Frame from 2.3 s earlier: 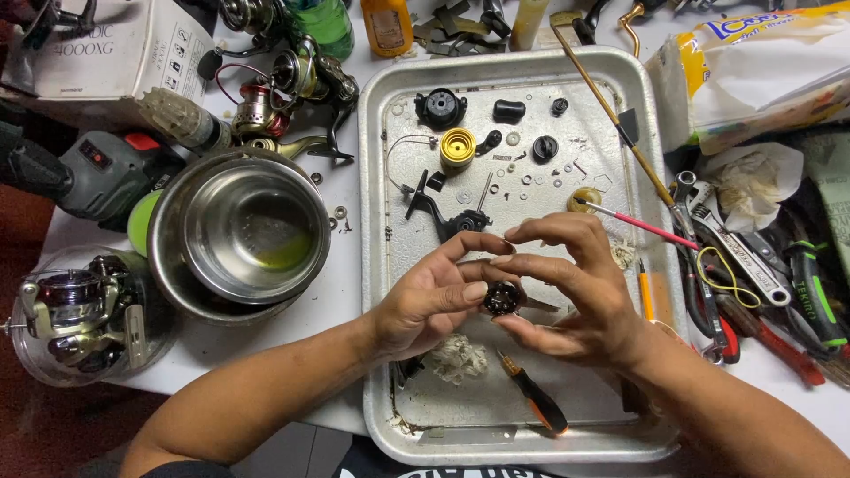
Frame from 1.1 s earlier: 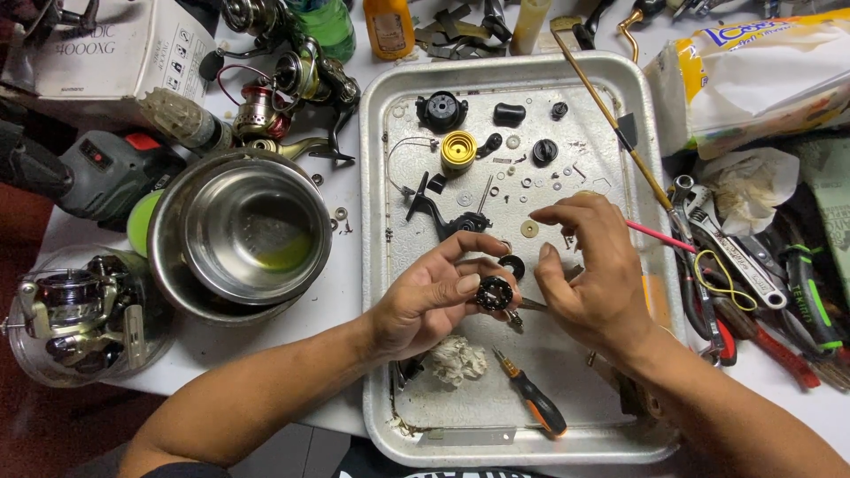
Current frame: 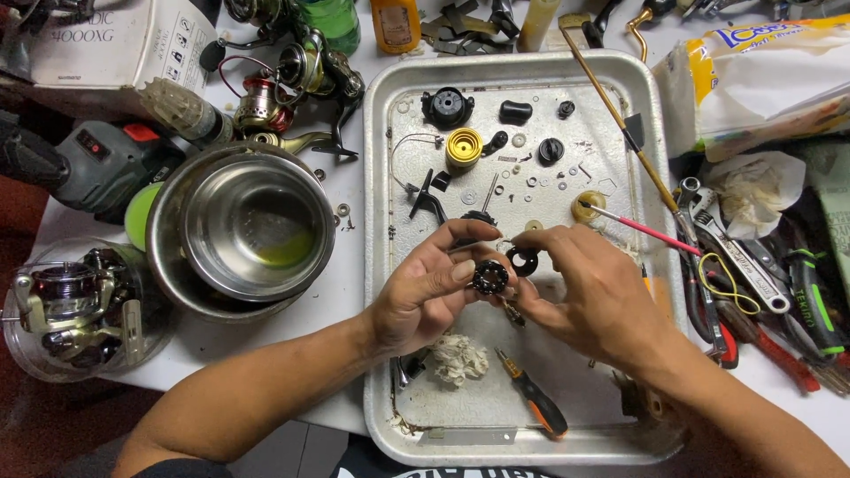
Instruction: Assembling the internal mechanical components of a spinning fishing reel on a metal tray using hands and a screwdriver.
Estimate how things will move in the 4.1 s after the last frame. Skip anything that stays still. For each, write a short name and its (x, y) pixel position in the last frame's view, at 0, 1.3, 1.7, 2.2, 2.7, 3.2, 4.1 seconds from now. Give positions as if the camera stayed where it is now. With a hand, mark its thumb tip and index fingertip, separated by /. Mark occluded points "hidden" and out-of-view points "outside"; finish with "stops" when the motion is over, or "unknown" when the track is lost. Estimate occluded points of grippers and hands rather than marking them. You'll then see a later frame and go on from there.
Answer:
black ring-shaped clutch cover: (523, 260) (570, 294) (571, 298) (579, 270) (584, 240) (548, 274) (542, 270)
left hand: (468, 265)/(494, 231) (457, 264)/(485, 222) (459, 270)/(488, 225) (461, 272)/(490, 226) (463, 271)/(492, 225) (473, 277)/(497, 235) (486, 270)/(506, 254)
right hand: (519, 278)/(516, 241) (579, 330)/(568, 267) (595, 326)/(565, 274) (606, 286)/(559, 242) (612, 247)/(567, 217) (542, 304)/(547, 245) (533, 292)/(548, 245)

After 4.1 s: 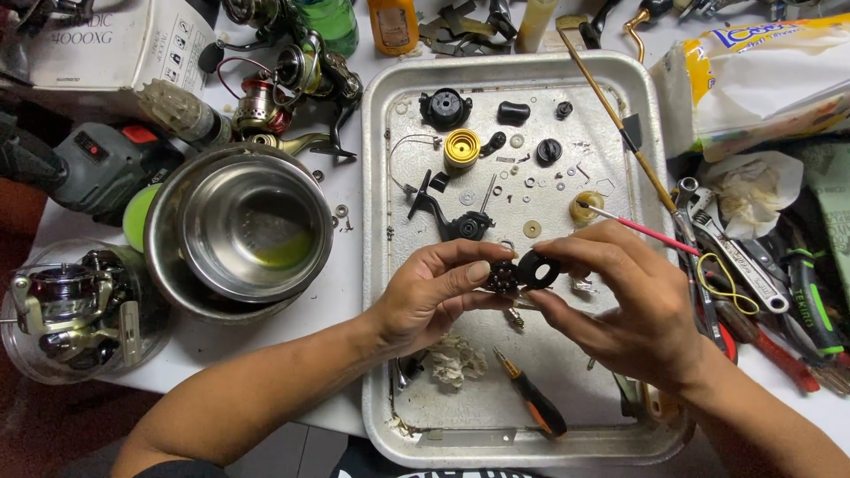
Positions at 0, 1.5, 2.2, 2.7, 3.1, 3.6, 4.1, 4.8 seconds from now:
black ring-shaped clutch cover: (538, 270) (549, 260) (553, 245) (548, 262) (547, 269) (545, 231) (510, 257) (509, 260)
right hand: (530, 292)/(544, 245) (543, 282)/(562, 234) (543, 266)/(563, 223) (541, 283)/(563, 238) (541, 291)/(561, 244) (535, 251)/(556, 214) (509, 281)/(502, 243) (507, 281)/(503, 244)

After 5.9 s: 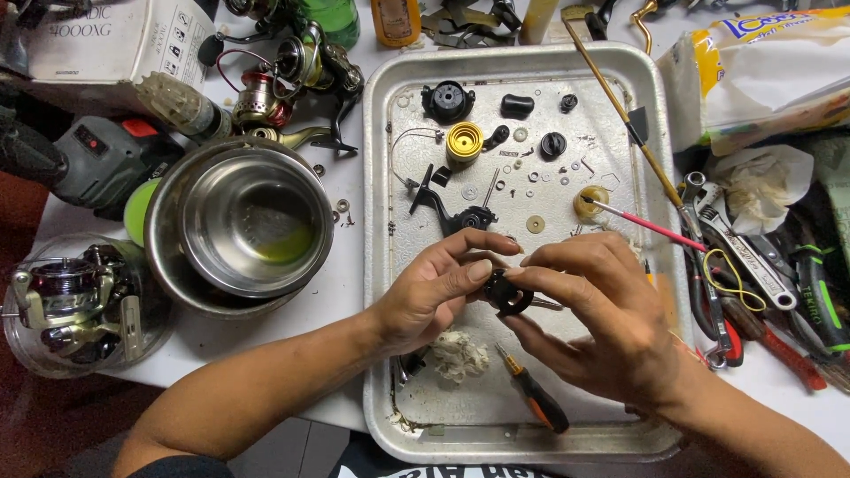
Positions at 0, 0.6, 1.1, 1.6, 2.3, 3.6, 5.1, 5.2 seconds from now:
black ring-shaped clutch cover: (511, 295) (512, 293) (505, 291) (505, 289) (511, 277) (513, 296) (511, 288) (511, 286)
left hand: (486, 267)/(512, 250) (487, 266)/(512, 254) (486, 266)/(510, 259) (485, 267)/(499, 266) (488, 264)/(502, 269) (490, 287)/(508, 284) (493, 300)/(510, 278) (497, 297)/(510, 275)

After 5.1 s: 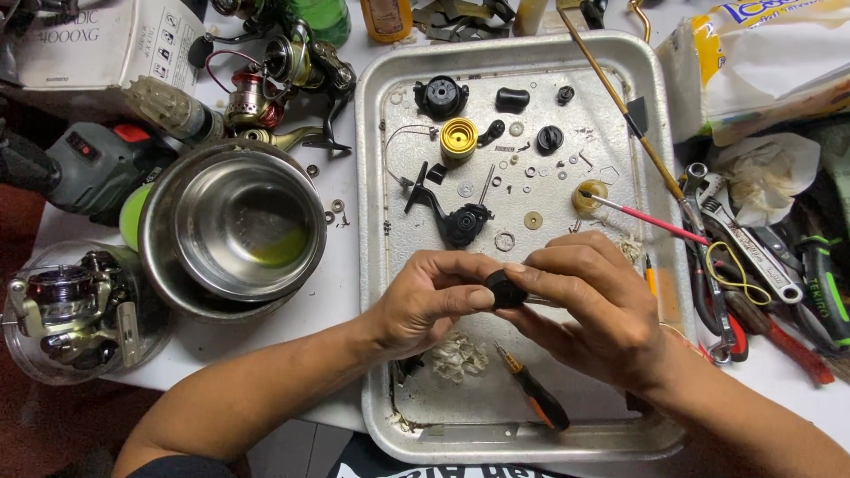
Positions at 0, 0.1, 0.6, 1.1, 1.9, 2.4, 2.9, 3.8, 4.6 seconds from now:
round black roller clutch assembly: (503, 291) (502, 289) (511, 306) (508, 267) (509, 269) (508, 270) (506, 269) (487, 252) (500, 266)
black ring-shaped clutch cover: (505, 288) (504, 286) (511, 304) (508, 262) (509, 263) (508, 266) (506, 265) (487, 251) (499, 265)
left hand: (486, 301)/(504, 278) (490, 298)/(504, 276) (495, 314)/(507, 293) (493, 279)/(494, 266) (497, 270)/(495, 250) (497, 274)/(499, 258) (495, 272)/(496, 255) (476, 260)/(462, 255) (487, 285)/(472, 269)
right hand: (502, 304)/(515, 271) (507, 303)/(512, 270) (531, 307)/(520, 287) (522, 279)/(522, 271) (526, 266)/(523, 266) (523, 268)/(519, 271) (523, 264)/(519, 264) (561, 289)/(572, 277) (522, 295)/(531, 283)

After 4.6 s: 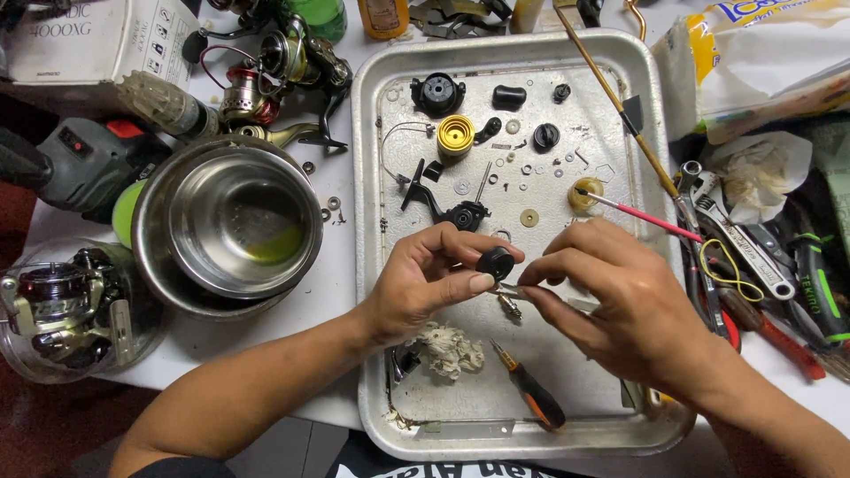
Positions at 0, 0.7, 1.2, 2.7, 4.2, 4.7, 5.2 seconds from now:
round black roller clutch assembly: (497, 264) (504, 273) (499, 269) (474, 237) stops
black ring-shaped clutch cover: (495, 263) (502, 271) (499, 268) (474, 236) stops
orange and black screwdriver: (530, 386) (530, 386) (530, 386) hidden (551, 273) stops
left hand: (483, 283)/(469, 266) (496, 297)/(482, 281) (489, 287)/(484, 273) (461, 251)/(454, 242) (471, 252)/(462, 234) (477, 264)/(468, 246) (477, 259)/(468, 240)
right hand: (518, 293)/(527, 281) (506, 285)/(524, 284) (506, 290)/(515, 270) (467, 363)/(502, 353) (559, 282)/(562, 256) (567, 289)/(571, 241) (581, 297)/(612, 247)

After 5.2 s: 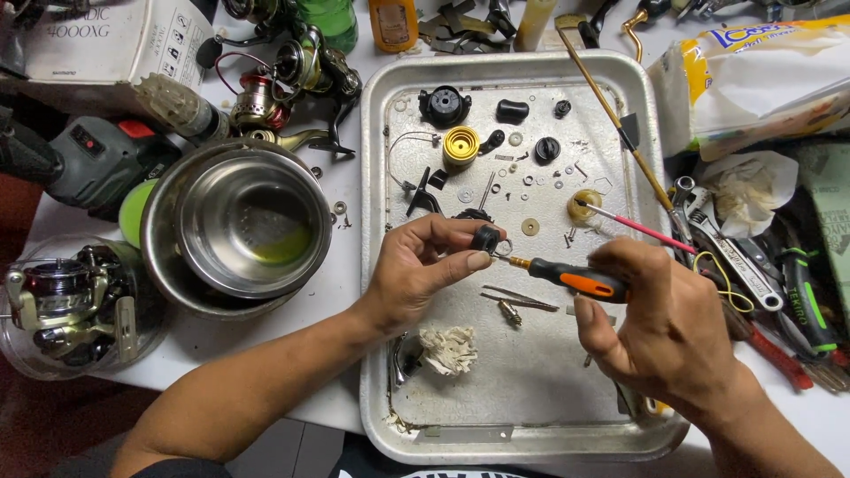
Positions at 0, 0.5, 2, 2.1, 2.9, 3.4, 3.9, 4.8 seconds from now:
round black roller clutch assembly: (486, 240) (488, 244) (484, 244) (484, 242) (483, 241) (481, 239) (486, 243) (498, 260)
black ring-shaped clutch cover: (485, 239) (486, 243) (483, 241) (482, 240) (482, 240) (479, 238) (484, 242) (498, 258)
orange and black screwdriver: (560, 275) (562, 280) (552, 285) (551, 286) (545, 292) (543, 289) (545, 289) (489, 347)
right hand: (583, 301)/(613, 253) (578, 300)/(611, 292) (570, 299)/(596, 297) (562, 306)/(594, 300) (538, 302)/(556, 294) (525, 312)/(548, 287) (535, 295)/(540, 306) (517, 299)/(535, 260)

